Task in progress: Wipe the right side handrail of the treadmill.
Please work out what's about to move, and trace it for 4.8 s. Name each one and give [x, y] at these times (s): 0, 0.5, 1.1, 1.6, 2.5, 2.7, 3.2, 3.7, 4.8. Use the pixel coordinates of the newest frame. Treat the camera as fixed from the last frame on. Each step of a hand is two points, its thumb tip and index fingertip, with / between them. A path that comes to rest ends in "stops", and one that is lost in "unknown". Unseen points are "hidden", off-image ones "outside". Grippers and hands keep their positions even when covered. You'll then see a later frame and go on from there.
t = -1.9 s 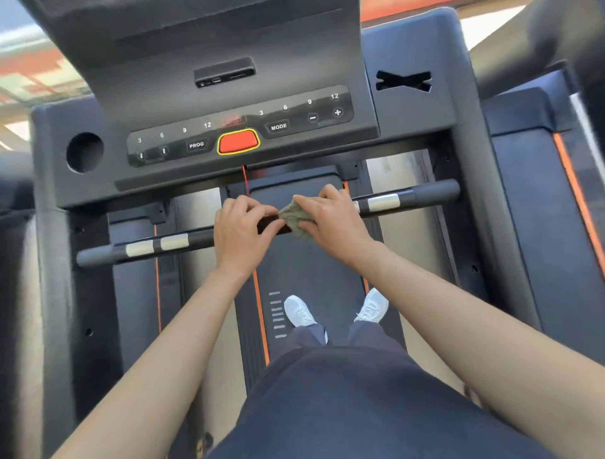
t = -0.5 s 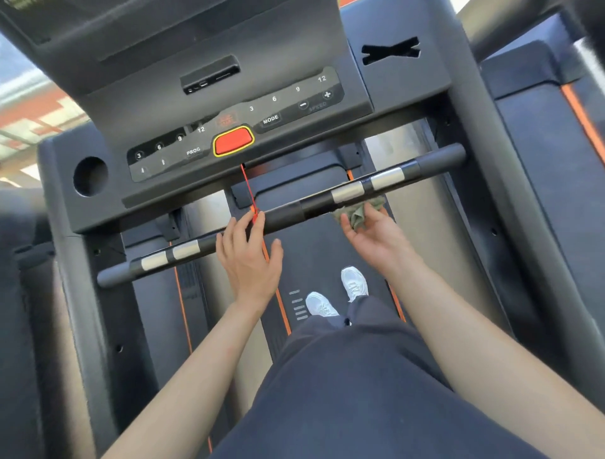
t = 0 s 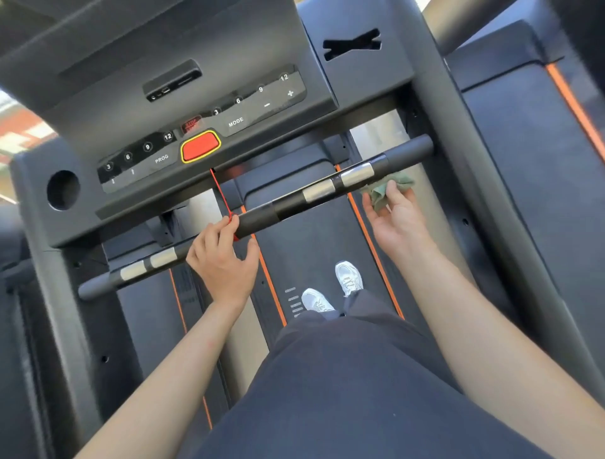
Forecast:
green cleaning cloth: [389, 189] [256, 205] [176, 246] [122, 270] [134, 267] [160, 256] [197, 241] [185, 237] [98, 263]
left hand: [248, 240]/[236, 220] [234, 254]/[224, 227] [178, 285]/[158, 263] [131, 290]/[126, 281] [119, 281]/[118, 268] [152, 266]/[148, 259] [198, 251]/[197, 258] [181, 247]/[171, 234] [89, 292]/[81, 301]
right hand: [387, 183]/[387, 179] [270, 224]/[252, 203] [191, 246]/[177, 241] [141, 274]/[126, 262] [140, 261]/[133, 262] [170, 252]/[160, 251] [212, 224]/[199, 227] [184, 217]/[171, 224] [129, 222]/[128, 223]

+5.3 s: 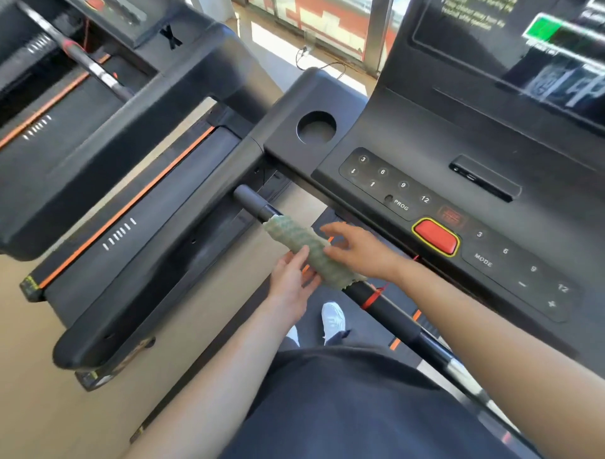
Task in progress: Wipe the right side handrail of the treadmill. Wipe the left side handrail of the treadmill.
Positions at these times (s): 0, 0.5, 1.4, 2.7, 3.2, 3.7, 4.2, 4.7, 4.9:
green cleaning cloth: [312, 250] [330, 269] [249, 204] [320, 101] [306, 117] [295, 136] [277, 110] [271, 127] [259, 137]
left hand: [309, 249]/[311, 246] [346, 279]/[352, 280] [243, 205]/[244, 204] [250, 150]/[244, 132] [251, 150]/[244, 133] [250, 150]/[244, 133] [241, 147]/[242, 135] [270, 146]/[259, 116] [260, 156]/[246, 129]
right hand: [326, 252]/[320, 234] [352, 291]/[340, 255] [259, 202]/[247, 183] [303, 123]/[325, 92] [272, 140]/[298, 119] [280, 176]/[284, 151] [262, 138]/[259, 113] [283, 133]/[274, 112] [266, 149]/[256, 127]

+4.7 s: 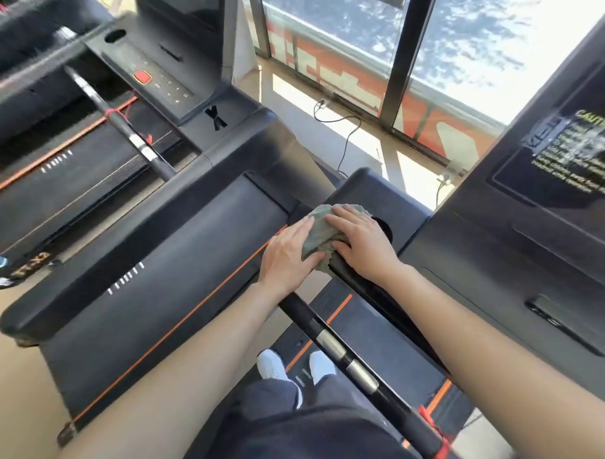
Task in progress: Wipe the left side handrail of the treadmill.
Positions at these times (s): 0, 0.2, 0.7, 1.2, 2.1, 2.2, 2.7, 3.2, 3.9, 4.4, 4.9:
green cleaning cloth: [323, 232] [309, 240] [242, 310] [146, 416] outside outside outside [185, 369] [273, 277] [216, 336] [127, 430]
left hand: [321, 253]/[310, 219] [309, 261]/[294, 229] [246, 333]/[223, 298] [151, 441]/[122, 407] outside outside outside/[81, 453] [169, 368]/[171, 357] [254, 284]/[266, 269] [203, 345]/[209, 323] [118, 440]/[120, 415]
right hand: [336, 240]/[327, 217] [316, 254]/[306, 230] [263, 319]/[238, 297] [171, 422]/[137, 391] outside outside [124, 458]/[112, 430] [190, 355]/[189, 334] [275, 267]/[275, 252] [219, 330]/[225, 304] [154, 432]/[142, 398]

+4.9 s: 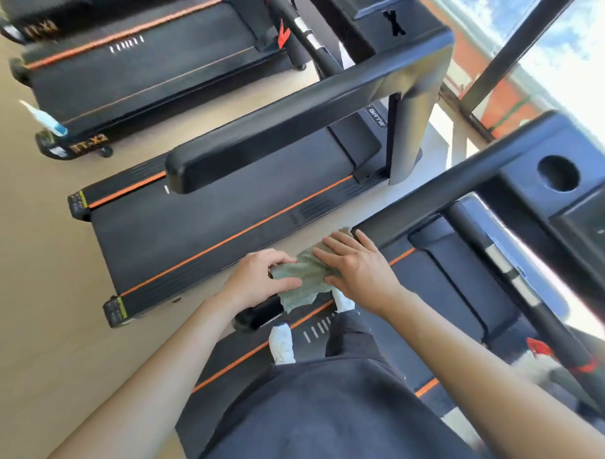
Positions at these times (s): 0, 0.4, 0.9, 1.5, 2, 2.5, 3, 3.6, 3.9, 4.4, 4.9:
green cleaning cloth: [304, 277] [314, 315] [346, 315] [288, 317] [375, 260] [428, 231] [379, 259] [401, 243] [420, 229] [352, 275] [427, 217]
left hand: [301, 282]/[297, 265] [304, 297]/[315, 298] [284, 291]/[286, 273] [284, 288]/[275, 274] [284, 284]/[275, 275] [322, 270]/[295, 262] stops
right hand: [328, 286]/[319, 256] [317, 320]/[322, 293] [355, 314]/[346, 313] [309, 302]/[282, 310] [386, 252]/[373, 253] [438, 225]/[430, 223] [388, 252]/[381, 247] [410, 235]/[399, 236] [424, 221]/[417, 223] [356, 266]/[352, 268] [416, 224]/[425, 211]

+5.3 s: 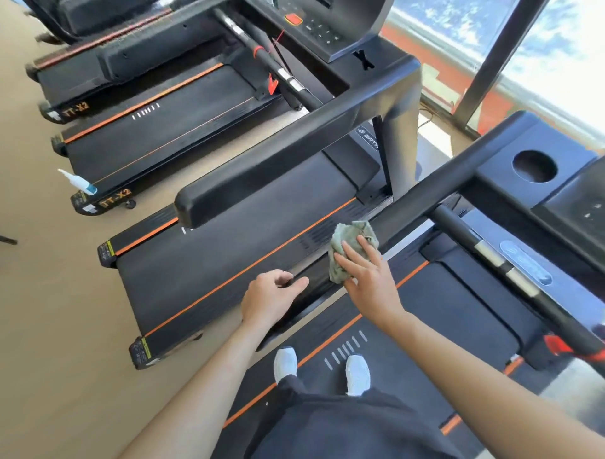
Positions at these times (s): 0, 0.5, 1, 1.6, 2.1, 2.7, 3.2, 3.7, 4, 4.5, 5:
green cleaning cloth: [350, 246] [353, 241] [429, 186] [516, 173] [513, 159] [535, 159] [541, 154] [537, 150] [534, 170] [498, 170] [456, 205]
left hand: [307, 278]/[294, 276] [341, 260]/[339, 246] [415, 201]/[402, 198] [482, 162]/[478, 146] [478, 163]/[475, 147] [477, 162]/[476, 147] [476, 164]/[476, 147] [476, 164]/[477, 147] [475, 165]/[477, 148] [460, 162]/[468, 151] [434, 185]/[422, 177]
right hand: [349, 278]/[339, 256] [340, 273]/[349, 233] [423, 214]/[433, 180] [495, 189]/[505, 171] [482, 168]/[503, 153] [529, 168]/[541, 157] [531, 170]/[558, 148] [541, 163]/[543, 139] [533, 188]/[525, 186] [502, 194]/[494, 181] [453, 217]/[450, 202]

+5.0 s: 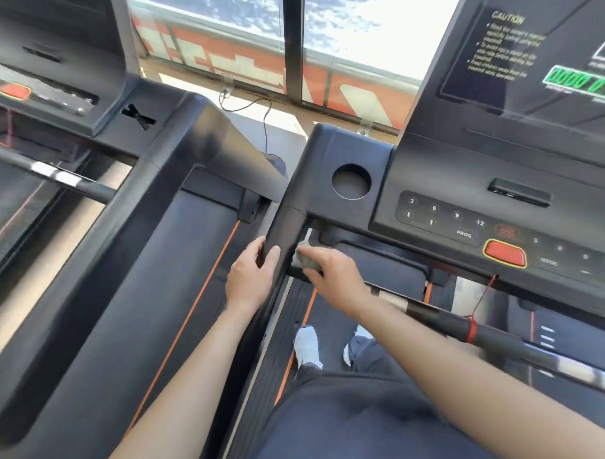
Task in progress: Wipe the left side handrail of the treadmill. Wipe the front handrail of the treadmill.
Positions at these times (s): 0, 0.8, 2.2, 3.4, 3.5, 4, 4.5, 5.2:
green cleaning cloth: [305, 256] [317, 317] [350, 312] [471, 354] [463, 356] [516, 369] [495, 359] [513, 366]
left hand: [274, 247]/[263, 236] [274, 252]/[260, 235] [277, 255]/[269, 269] [476, 355]/[492, 318] [484, 360]/[502, 327] [489, 347]/[493, 318] [499, 348]/[483, 323] [496, 344]/[487, 324]
right hand: [309, 271]/[299, 254] [329, 312]/[324, 306] [365, 310]/[362, 301] [490, 353]/[485, 342] [481, 351]/[477, 338] [536, 378]/[525, 361] [516, 363]/[508, 350] [524, 368]/[513, 356]

